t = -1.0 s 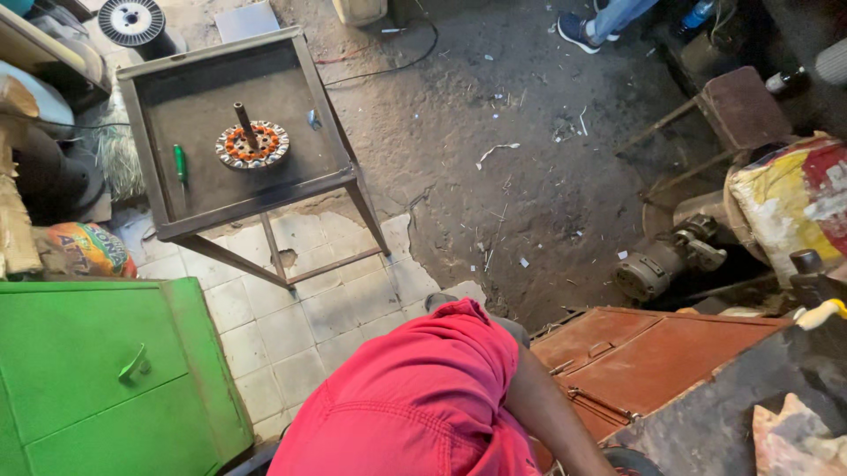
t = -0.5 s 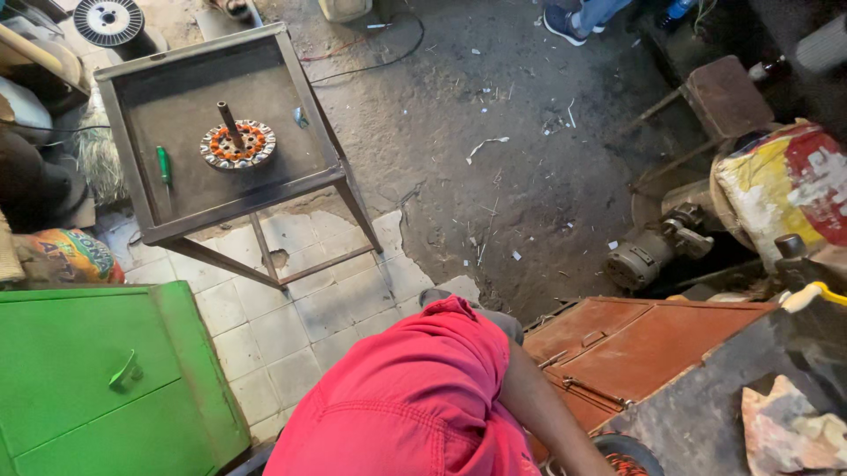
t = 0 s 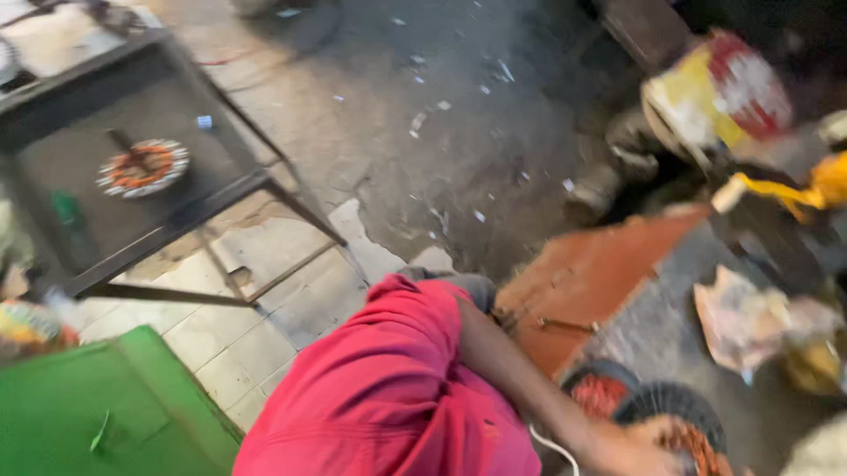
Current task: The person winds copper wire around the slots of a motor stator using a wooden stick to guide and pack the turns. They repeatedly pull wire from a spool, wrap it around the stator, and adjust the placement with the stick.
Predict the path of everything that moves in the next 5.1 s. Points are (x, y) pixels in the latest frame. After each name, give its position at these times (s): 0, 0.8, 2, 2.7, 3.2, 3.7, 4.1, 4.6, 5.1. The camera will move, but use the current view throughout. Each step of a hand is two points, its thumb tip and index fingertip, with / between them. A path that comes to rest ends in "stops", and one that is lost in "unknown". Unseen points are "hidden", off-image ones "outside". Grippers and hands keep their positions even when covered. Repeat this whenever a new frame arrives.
thin copper wire: hidden (637, 455) (639, 450) (627, 441) (630, 451) (642, 449) (645, 437) (649, 425) (658, 438)
left hand: outside (622, 454)/(619, 443) (635, 447)/(641, 444) (631, 430)/(635, 426) (630, 443)/(624, 443) (648, 438)/(651, 434) (653, 437)/(644, 441) (656, 426)/(654, 426) (647, 427)/(670, 430)
right hand: (754, 436)/(772, 419) outside (593, 465)/(652, 466) outside/(655, 460) (593, 472)/(660, 466) (598, 465)/(657, 459) (619, 457)/(674, 452) (619, 447)/(674, 445) (622, 449)/(672, 446)

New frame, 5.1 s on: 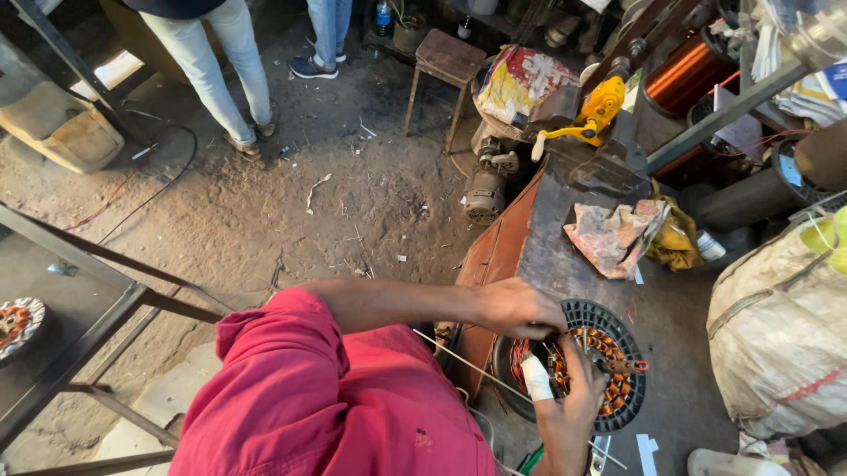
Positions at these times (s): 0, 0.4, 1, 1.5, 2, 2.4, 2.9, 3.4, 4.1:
thin copper wire: (553, 340) (544, 347) (530, 358) (541, 359) (547, 362) (539, 355) (552, 349) (554, 348) (556, 342)
left hand: (544, 336)/(561, 329) (545, 324)/(552, 315) (517, 290)/(526, 290) (545, 353)/(545, 353) (546, 355)/(556, 342) (542, 343)/(536, 354) (554, 340)/(555, 341) (552, 341)/(560, 333) (554, 341)/(562, 337)
right hand: (529, 364)/(566, 339) (520, 379)/(561, 354) (514, 385)/(559, 358) (517, 386)/(563, 358) (518, 388)/(562, 358) (518, 387)/(562, 358) (526, 372)/(565, 344) stops

